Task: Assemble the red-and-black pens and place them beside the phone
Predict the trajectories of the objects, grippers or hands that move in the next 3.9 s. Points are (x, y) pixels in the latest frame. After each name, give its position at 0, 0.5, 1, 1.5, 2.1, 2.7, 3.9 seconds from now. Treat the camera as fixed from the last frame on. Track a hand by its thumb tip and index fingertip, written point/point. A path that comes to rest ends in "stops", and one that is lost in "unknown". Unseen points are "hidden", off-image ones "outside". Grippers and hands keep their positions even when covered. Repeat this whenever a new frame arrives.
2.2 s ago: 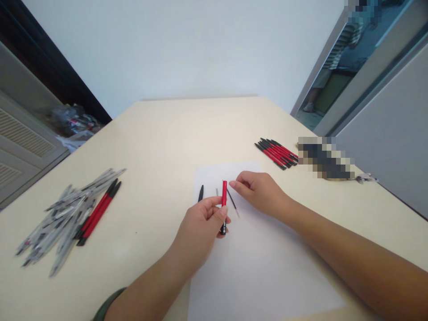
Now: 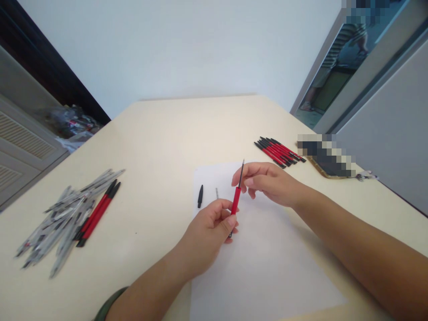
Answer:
red-and-black pen (barrel): (234, 210) (241, 218) (239, 216) (238, 214) (238, 214) (238, 213) (236, 211)
thin ink refill: (241, 176) (259, 188) (252, 183) (249, 181) (247, 182) (247, 182) (244, 186)
small metal spring: (217, 193) (222, 194) (226, 194) (253, 170) (251, 168) (251, 169) hidden
left hand: (240, 215)/(240, 213) (242, 229)/(245, 228) (242, 225)/(243, 224) (241, 223)/(239, 225) (241, 222)/(241, 225) (241, 223)/(240, 225) (240, 218)/(240, 219)
right hand: (246, 183)/(239, 184) (213, 193)/(223, 191) (232, 197)/(232, 197) (245, 169)/(241, 164) (255, 162)/(252, 159) (253, 163)/(252, 159) (247, 176)/(243, 177)

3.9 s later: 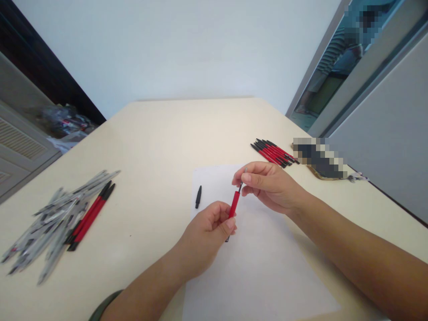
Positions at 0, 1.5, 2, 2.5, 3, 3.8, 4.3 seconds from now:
red-and-black pen (barrel): (232, 212) (223, 202) (223, 205) (223, 205) (221, 200) stops
thin ink refill: (240, 187) (229, 175) (234, 179) (234, 183) hidden hidden hidden
small metal spring: hidden (231, 166) (238, 172) (236, 178) hidden hidden hidden
black pen tip section: (198, 197) (250, 143) (253, 146) (247, 155) (236, 171) (238, 174) (239, 174)
left hand: (236, 219)/(237, 221) (227, 209)/(229, 210) (226, 211)/(227, 214) (227, 212)/(229, 214) (225, 206)/(226, 210) (217, 200)/(223, 213) (219, 200)/(224, 210)
right hand: (243, 177)/(240, 178) (253, 145)/(252, 138) (260, 139)/(255, 141) (254, 148)/(249, 148) (239, 165)/(235, 166) (244, 170)/(238, 169) (244, 172)/(238, 170)

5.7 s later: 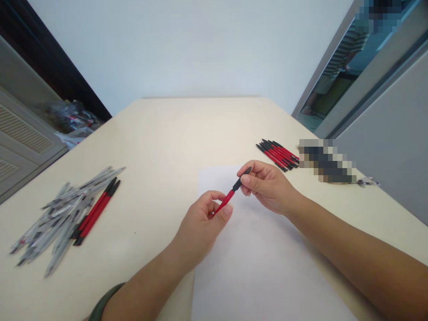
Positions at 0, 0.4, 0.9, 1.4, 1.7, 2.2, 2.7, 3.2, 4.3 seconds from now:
red-and-black pen (barrel): (225, 202) (228, 199) (227, 204) (224, 205) (227, 206) (228, 205) (226, 214) (219, 212) (267, 160)
black pen tip section: (241, 179) (240, 181) (239, 183) (237, 186) (237, 187) (238, 185) (236, 189) (217, 178) (256, 184)
left hand: (229, 203)/(228, 207) (227, 202)/(230, 210) (225, 201)/(229, 216) (235, 208)/(227, 214) (233, 208)/(232, 221) (235, 206)/(232, 217) (233, 211)/(235, 226) (223, 195)/(226, 207) (230, 204)/(234, 216)
right hand: (243, 179)/(241, 176) (241, 182)/(240, 179) (240, 183)/(239, 181) (237, 186)/(237, 185) (236, 185)/(239, 187) (237, 183)/(242, 187) (232, 186)/(240, 192) (236, 199)/(223, 192) (276, 143)/(261, 140)

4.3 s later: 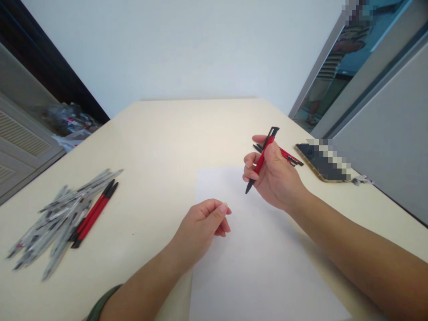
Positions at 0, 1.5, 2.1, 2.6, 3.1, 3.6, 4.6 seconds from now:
red-and-black pen (barrel): (261, 160) (246, 156) (243, 159) (241, 160) (241, 160) (255, 152) (279, 165)
black pen tip section: (251, 184) (227, 162) (228, 167) (227, 167) (227, 168) (254, 176) (266, 187)
left hand: (227, 204)/(231, 216) (242, 247)/(234, 211) unknown
right hand: (270, 144)/(255, 141) (236, 158)/(240, 158) (233, 164)/(229, 166) (232, 164)/(229, 169) (232, 165)/(228, 169) (256, 148)/(248, 142) (292, 144)/(278, 159)

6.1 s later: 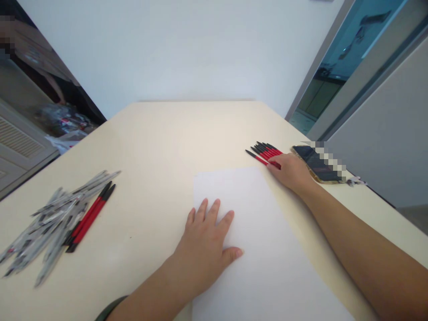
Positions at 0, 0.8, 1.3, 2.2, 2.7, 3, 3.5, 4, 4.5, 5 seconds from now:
red-and-black pen: (93, 218) (93, 218) (130, 214) (211, 207) (236, 217) (231, 210) (230, 210) (228, 208) (236, 218) (232, 216)
right hand: (271, 166)/(271, 167) (271, 161)/(277, 161) (272, 160)/(274, 166) (253, 180)/(250, 187) (233, 203)/(235, 212) (232, 201)/(230, 210) (233, 202)/(228, 224) (231, 206)/(232, 225) (235, 209)/(227, 242) (229, 219)/(238, 242)

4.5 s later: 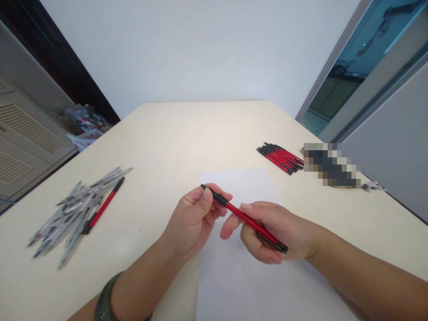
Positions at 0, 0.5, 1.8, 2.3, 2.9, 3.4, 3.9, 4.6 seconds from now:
red-and-black pen: (242, 217) (237, 215) (234, 218) (231, 215) (235, 220) stops
left hand: (213, 191)/(221, 194) (214, 190)/(222, 195) (207, 186)/(219, 195) (205, 184)/(214, 189) (210, 186)/(221, 189) (221, 193)/(222, 192) stops
right hand: (240, 208)/(233, 240) (235, 218)/(243, 241) (229, 221)/(243, 242) (232, 218)/(238, 230) (231, 215)/(231, 222) (233, 211)/(233, 219) (232, 205)/(227, 221) (233, 205)/(229, 222)

